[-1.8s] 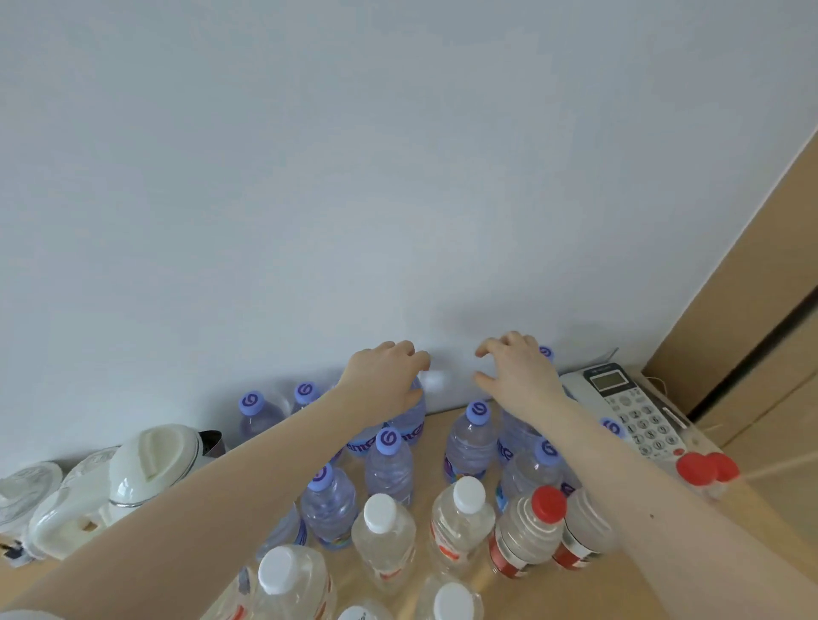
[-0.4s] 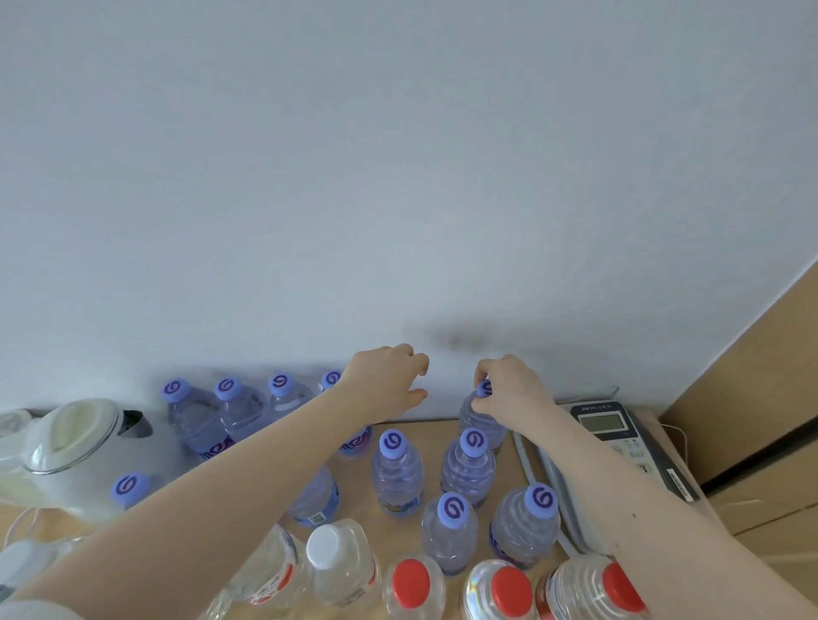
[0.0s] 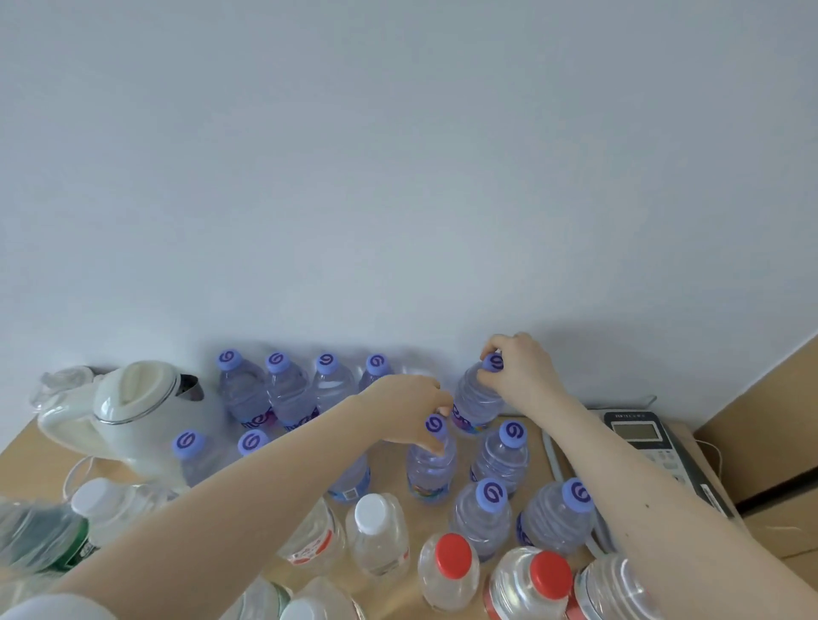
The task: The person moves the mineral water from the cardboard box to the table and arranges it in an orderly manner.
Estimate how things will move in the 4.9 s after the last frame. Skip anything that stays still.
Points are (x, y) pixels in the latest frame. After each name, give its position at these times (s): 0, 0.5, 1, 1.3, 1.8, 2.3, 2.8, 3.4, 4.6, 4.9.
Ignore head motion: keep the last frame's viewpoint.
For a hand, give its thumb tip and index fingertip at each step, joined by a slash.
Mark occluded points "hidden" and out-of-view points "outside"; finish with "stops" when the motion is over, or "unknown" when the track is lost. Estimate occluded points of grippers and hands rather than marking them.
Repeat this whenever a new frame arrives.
purple-capped water bottle: (478, 398) (442, 401) (419, 398) (418, 397) (428, 399) stops
purple-capped water bottle: (431, 463) (391, 454) (390, 447) (390, 447) (391, 448) (431, 446) (462, 426) (482, 412) (471, 406) (471, 404)
left hand: (445, 438)/(442, 412) (392, 420)/(383, 410) (392, 416)/(394, 396) (391, 421)/(392, 398) (390, 421)/(405, 409) (441, 418)/(441, 405) (485, 386)/(486, 373) (502, 373)/(486, 365) (485, 370)/(477, 347) (485, 365)/(479, 350)
right hand: (486, 367)/(483, 357) (450, 372)/(447, 362) (430, 379)/(415, 370) (429, 379)/(413, 355) (445, 380)/(441, 361) (502, 405)/(498, 403) (543, 395)/(537, 395) (547, 391)/(541, 393) (541, 391)/(534, 392) (519, 408)/(520, 405)

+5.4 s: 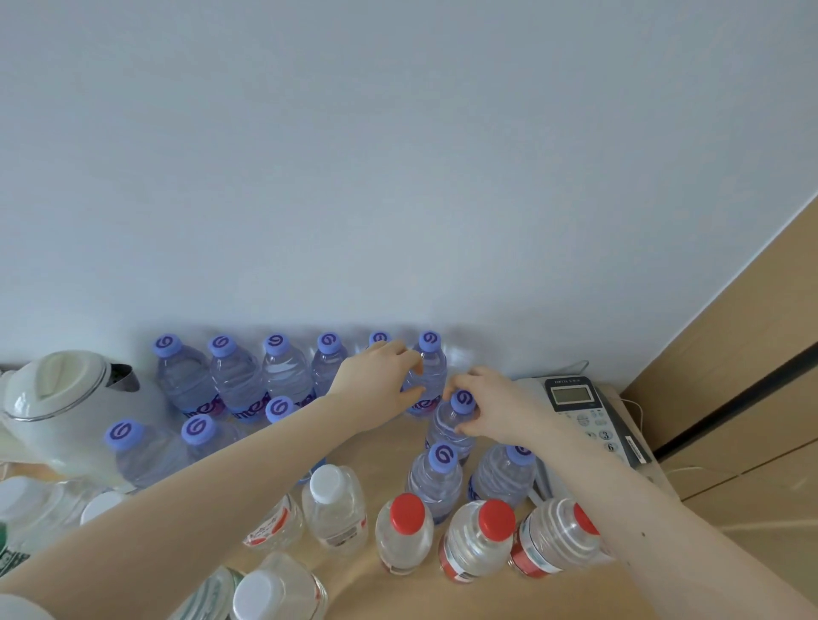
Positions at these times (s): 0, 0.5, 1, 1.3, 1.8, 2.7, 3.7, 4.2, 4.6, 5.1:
purple-capped water bottle: (451, 426) (463, 397) (465, 376) (466, 376) (455, 375) stops
purple-capped water bottle: (147, 453) (147, 453) (147, 453) (147, 453) (147, 453) (147, 453) (139, 467) (148, 432) (166, 435) (159, 434)
purple-capped water bottle: (211, 438) (211, 438) (211, 438) (211, 438) (211, 438) (211, 438) (204, 457) (223, 431) (225, 429) (230, 428)
left hand: (422, 379)/(419, 363) (409, 374)/(406, 364) (403, 362)/(402, 352) (403, 363)/(400, 353) (384, 373)/(382, 358) (206, 417)/(210, 395) (126, 434)/(152, 418) (160, 388)/(118, 385) (163, 399)/(177, 382) (159, 390)/(150, 385)
right hand: (456, 421)/(442, 395) (469, 377)/(458, 362) (479, 357)/(463, 350) (484, 353)/(465, 348) (445, 370)/(429, 351) (267, 409)/(259, 386) (201, 437)/(194, 420) (218, 404)/(218, 389) (216, 399)/(216, 386) (222, 398)/(216, 383)

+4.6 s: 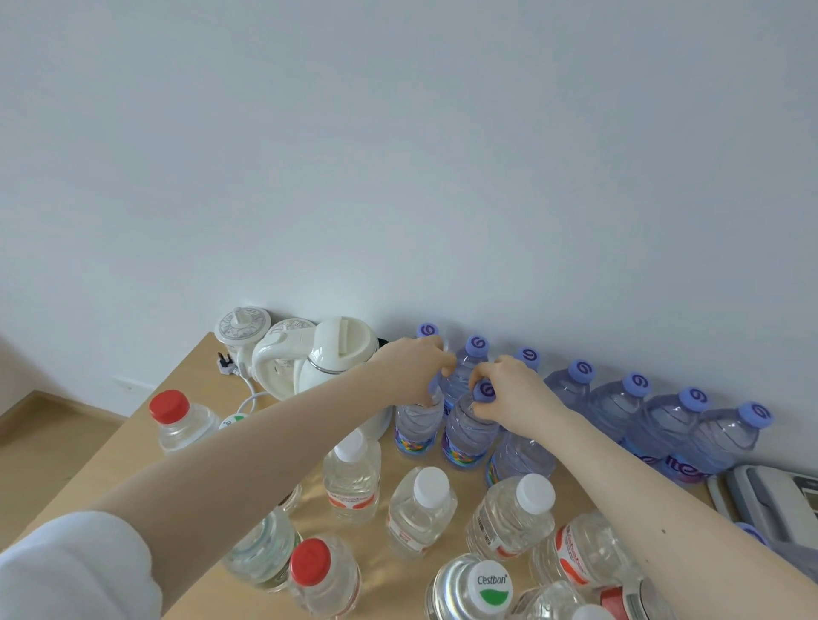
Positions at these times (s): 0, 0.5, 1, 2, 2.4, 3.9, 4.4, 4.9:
purple-capped water bottle: (519, 458) (519, 458) (519, 458) (519, 458) (519, 458) (517, 438) (516, 437) (546, 443)
left hand: (433, 385)/(439, 371) (434, 376)/(420, 368) (428, 378)/(422, 375) (426, 381)/(424, 371) (487, 378)/(474, 351) (494, 395)/(487, 374) (502, 399)/(502, 366) (526, 398)/(530, 368)
right hand: (477, 399)/(470, 384) (483, 399)/(470, 381) (483, 397)/(459, 385) (482, 402)/(460, 388) (520, 412)/(513, 382) (537, 421)/(524, 410) (522, 418)/(526, 405) (559, 415)/(560, 380)

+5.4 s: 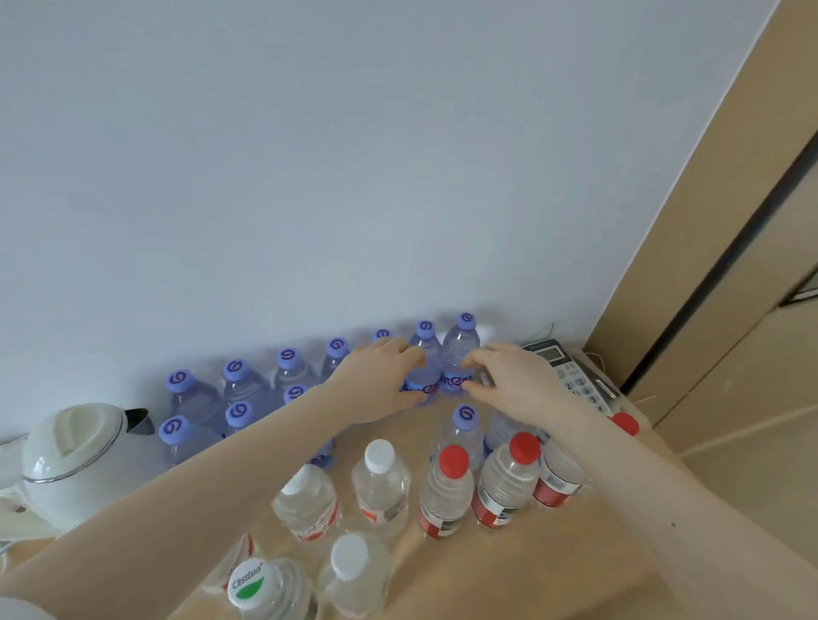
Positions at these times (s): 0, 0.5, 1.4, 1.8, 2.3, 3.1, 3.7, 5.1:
purple-capped water bottle: (460, 435) (460, 435) (427, 427) (364, 420) (355, 419) (354, 422) (354, 419) (330, 435)
purple-capped water bottle: (504, 430) (504, 430) (485, 412) (430, 403) (405, 401) (395, 404) (395, 404) (369, 430)
left hand: (427, 387)/(423, 357) (486, 419)/(491, 401) (430, 394)/(432, 390) (369, 386)/(370, 382) (346, 387)/(362, 383) (359, 386)/(349, 380) (354, 389)/(354, 372) outside
right hand: (462, 378)/(459, 360) (518, 398)/(512, 376) (501, 388)/(483, 383) (441, 374)/(424, 366) (417, 370)/(400, 368) (400, 379)/(393, 370) (394, 388)/(382, 356) outside

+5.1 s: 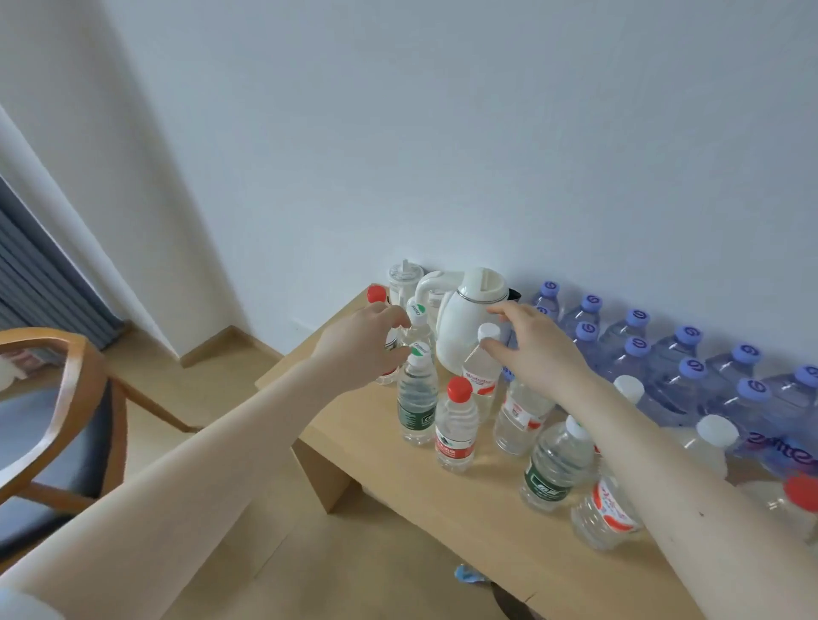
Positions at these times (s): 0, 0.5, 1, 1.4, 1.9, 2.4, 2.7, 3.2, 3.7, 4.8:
green-label water bottle: (559, 463) (559, 463) (559, 463) (546, 457) (503, 431) (503, 446) (536, 490) outside outside outside
green-label water bottle: (417, 396) (417, 396) (417, 396) (417, 396) (403, 397) (378, 407) (367, 443) outside outside outside
left hand: (409, 343)/(407, 323) (462, 336)/(469, 311) (563, 419)/(576, 390) (507, 386)/(522, 357) (424, 362)/(438, 346) (386, 375)/(403, 370) (402, 383)/(411, 372) (740, 473)/(747, 442) outside outside
right hand: (483, 334)/(487, 303) (527, 340)/(538, 315) (568, 427)/(586, 405) (547, 424)/(556, 403) (490, 399)/(497, 389) (488, 412)/(496, 401) (535, 445)/(550, 443) outside outside outside

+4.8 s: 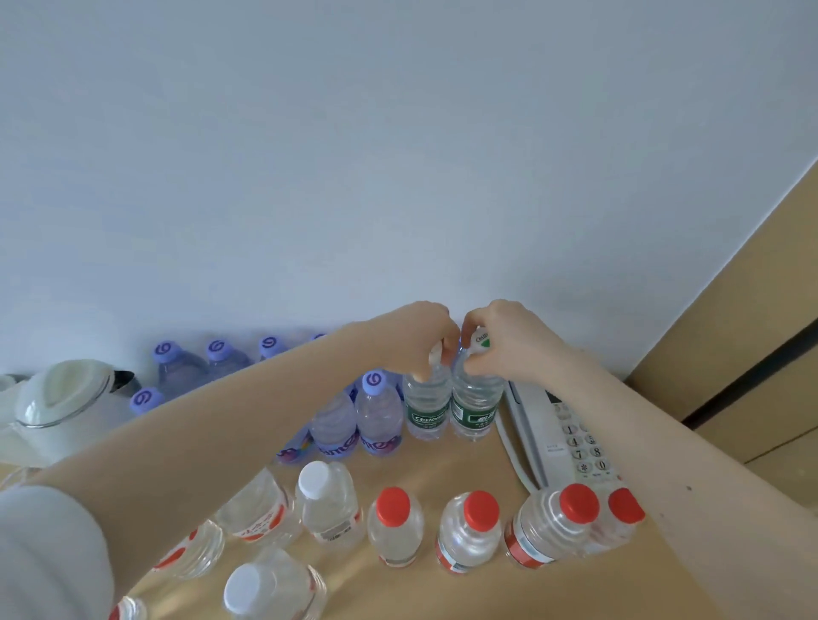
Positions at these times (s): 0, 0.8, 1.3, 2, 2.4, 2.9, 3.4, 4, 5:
left hand: (422, 359)/(446, 360) (423, 377)/(444, 382) (443, 378)/(450, 367) (428, 370)/(442, 358) (434, 386)/(445, 354) (447, 388)/(449, 350) (239, 460)/(233, 412) outside outside
right hand: (466, 358)/(459, 342) (475, 372)/(462, 358) (470, 369)/(463, 358) (469, 369)/(460, 356) (468, 383)/(459, 352) (484, 382)/(490, 349) (316, 433)/(330, 397) outside outside

